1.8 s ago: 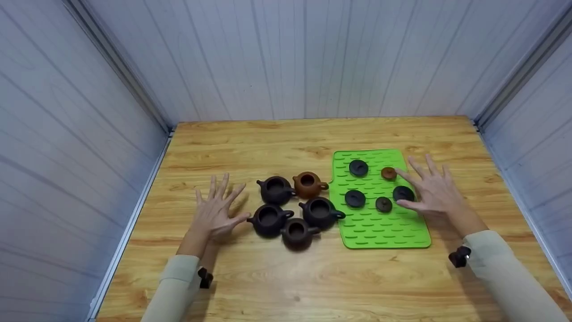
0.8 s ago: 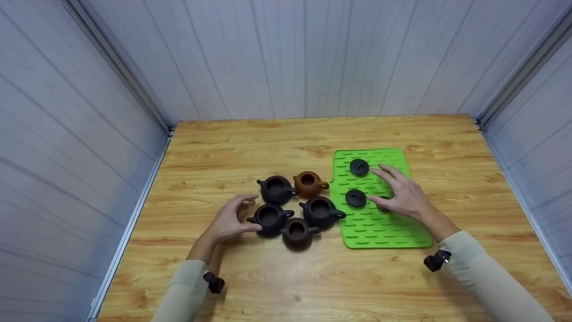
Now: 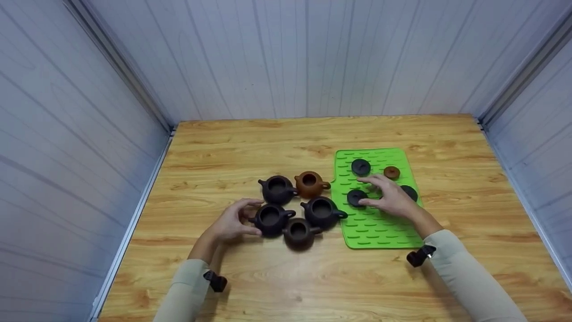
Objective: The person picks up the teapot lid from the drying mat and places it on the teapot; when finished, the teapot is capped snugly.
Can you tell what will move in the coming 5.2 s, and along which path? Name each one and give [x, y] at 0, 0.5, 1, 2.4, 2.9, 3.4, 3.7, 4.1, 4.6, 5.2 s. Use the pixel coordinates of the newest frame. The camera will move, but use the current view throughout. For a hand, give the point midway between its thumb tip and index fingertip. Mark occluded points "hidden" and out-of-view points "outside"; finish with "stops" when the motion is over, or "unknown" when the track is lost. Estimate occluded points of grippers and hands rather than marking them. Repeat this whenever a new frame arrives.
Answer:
black teapot lid: [357, 199] [357, 199] [357, 198] [357, 199] [357, 198] [357, 195] [354, 192] [348, 190] [334, 191] [313, 194]
right hand: [356, 189] [353, 193] [352, 196] [351, 195] [352, 194] [352, 190] [349, 187] [342, 186] [328, 188] [307, 190]

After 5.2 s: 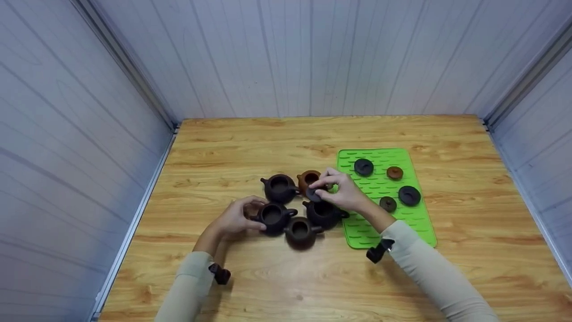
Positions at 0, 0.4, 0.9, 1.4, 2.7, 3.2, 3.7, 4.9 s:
black teapot lid: [315, 193] [302, 198] [284, 204] [275, 211] stops
left hand: [264, 214] [264, 213] [265, 213] [264, 213] [266, 213] [266, 213] [263, 212] [268, 181]
right hand: [310, 189] [296, 193] [279, 200] [268, 205] [265, 212] [266, 214] [267, 215] [276, 217]

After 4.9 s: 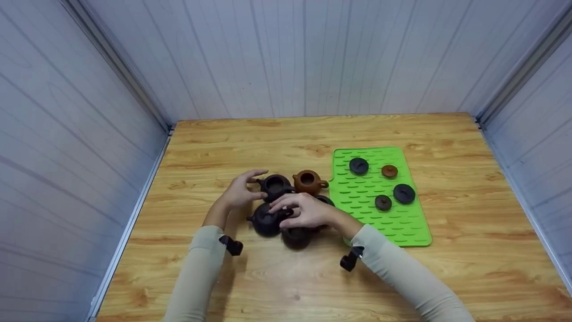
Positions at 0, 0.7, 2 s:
right hand: [272, 218] [290, 207] [342, 173]

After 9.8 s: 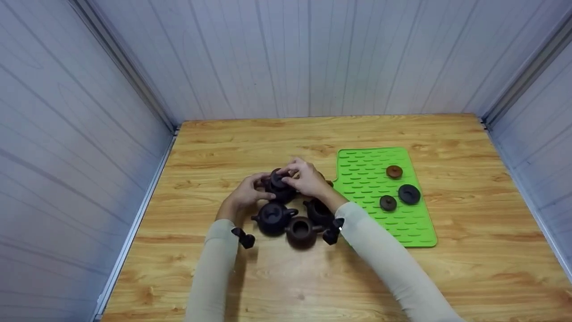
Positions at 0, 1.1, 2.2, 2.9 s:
right hand: [276, 175] [276, 181] [278, 176] [293, 171]

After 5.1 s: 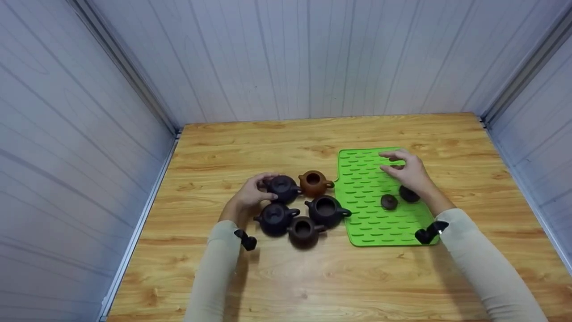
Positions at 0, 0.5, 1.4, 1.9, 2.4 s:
left hand: [276, 184] [284, 173] [307, 176] stops
right hand: [377, 160] [387, 161] [389, 165] stops

